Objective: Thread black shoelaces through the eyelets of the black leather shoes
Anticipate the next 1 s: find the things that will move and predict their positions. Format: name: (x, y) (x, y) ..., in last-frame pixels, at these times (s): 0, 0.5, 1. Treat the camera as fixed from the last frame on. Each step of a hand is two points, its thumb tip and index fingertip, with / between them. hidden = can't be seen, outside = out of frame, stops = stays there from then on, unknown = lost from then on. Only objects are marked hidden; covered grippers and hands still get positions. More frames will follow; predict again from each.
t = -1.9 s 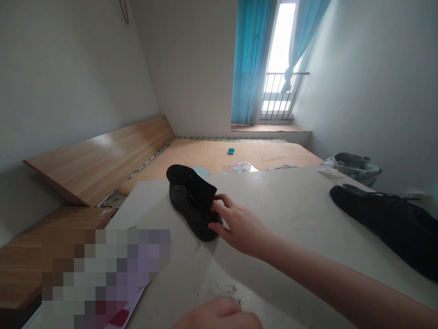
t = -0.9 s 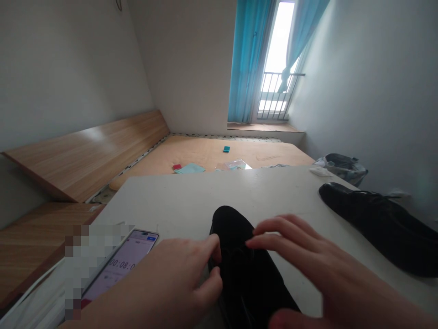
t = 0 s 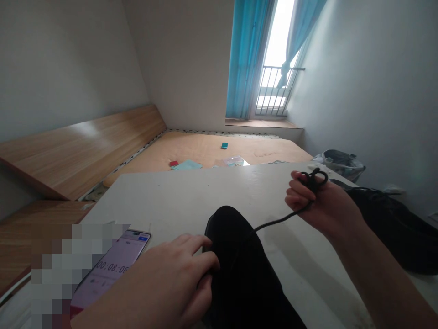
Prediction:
black leather shoe: (229, 288) (233, 287) (251, 282)
black shoelace: (309, 185) (285, 232) (284, 229)
black insole: (250, 270) (270, 283) (281, 271)
left hand: (202, 275)/(216, 281) (202, 281)/(244, 251) (237, 309)/outside
right hand: (299, 175)/(303, 181) (266, 196)/(266, 197) (264, 213)/(252, 211)

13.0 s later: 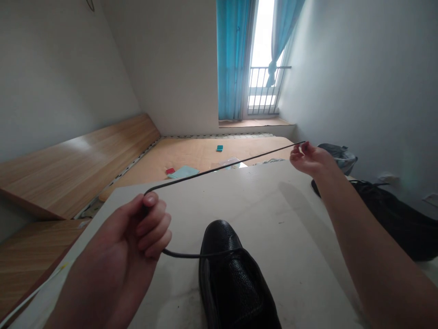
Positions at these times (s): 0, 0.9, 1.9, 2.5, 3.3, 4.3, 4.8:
black leather shoe: (236, 279) (248, 296) (244, 299) (246, 301) (246, 304) (222, 293) (222, 293)
black shoelace: (205, 173) (266, 219) (246, 229) (248, 230) (249, 230) (220, 262) (159, 226)
left hand: (152, 201)/(149, 211) (238, 259)/(244, 271) (234, 266)/(244, 261) (237, 264)/(245, 262) (239, 260)/(241, 265) (102, 203)/(44, 140) (119, 201)/(144, 175)
right hand: (295, 138)/(289, 139) (236, 177)/(227, 175) (247, 240)/(255, 237) (243, 237)/(253, 238) (246, 246)/(250, 247) unknown

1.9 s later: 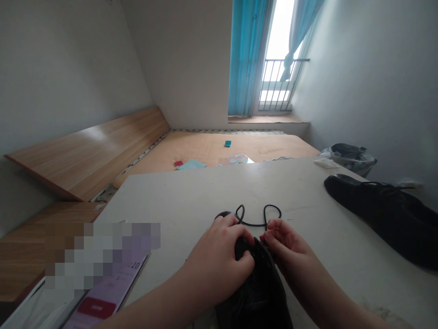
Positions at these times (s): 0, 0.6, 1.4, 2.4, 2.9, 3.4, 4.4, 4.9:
black leather shoe: (255, 285) (256, 287) (257, 290) (237, 275) (237, 275) (237, 275) (237, 275) (236, 258)
black shoelace: (259, 219) (261, 220) (263, 220) (248, 239) (182, 205) (197, 204) (194, 270) (202, 254)
left hand: (245, 254)/(255, 250) (248, 252)/(256, 251) (250, 249)/(252, 253) (132, 177)/(91, 106) (146, 177)/(168, 155) (181, 180)/(184, 160) (210, 232)/(211, 245) (198, 246)/(197, 257)
right hand: (260, 230)/(266, 229) (256, 227)/(265, 229) (259, 235)/(261, 238) unknown

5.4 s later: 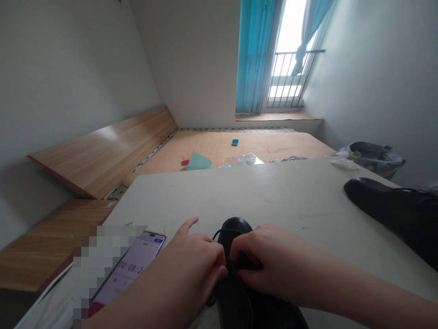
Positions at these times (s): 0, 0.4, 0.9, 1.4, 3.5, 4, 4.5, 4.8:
black leather shoe: (252, 297) (255, 295) (253, 285) (253, 285) (260, 286) (255, 284) (262, 290) (267, 294)
black shoelace: (219, 236) (222, 237) (236, 230) (233, 231) hidden hidden hidden (316, 206)
left hand: (218, 265)/(221, 281) (220, 259)/(222, 274) (231, 234)/(240, 239) (228, 229)/(237, 235) (249, 277)/(247, 240) (233, 257)/(252, 247) unknown
right hand: (245, 276)/(238, 278) (239, 260)/(237, 264) (237, 208)/(233, 212) (224, 234)/(235, 226) unknown

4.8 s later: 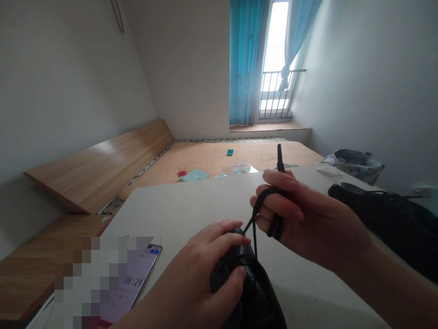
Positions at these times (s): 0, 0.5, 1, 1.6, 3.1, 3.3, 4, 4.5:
black leather shoe: (253, 291) (243, 282) (243, 282) (243, 282) (241, 291) (238, 295) (245, 299) (242, 293)
black shoelace: (266, 206) (235, 249) (233, 255) (238, 258) (235, 261) (228, 262) (276, 187) (237, 181)
left hand: (239, 270)/(249, 252) (189, 205)/(187, 237) (193, 207)/(190, 225) (212, 252)/(213, 271) (219, 278)/(217, 297) (218, 278)/(215, 297) (228, 270)/(249, 239) (213, 247)/(218, 220)
right hand: (280, 172)/(289, 196) (274, 159)/(271, 171) (264, 251)/(274, 263) (262, 270)/(267, 283) (239, 257)/(241, 282) (244, 287)/(239, 290) (311, 136)/(307, 185) (247, 126)/(254, 158)

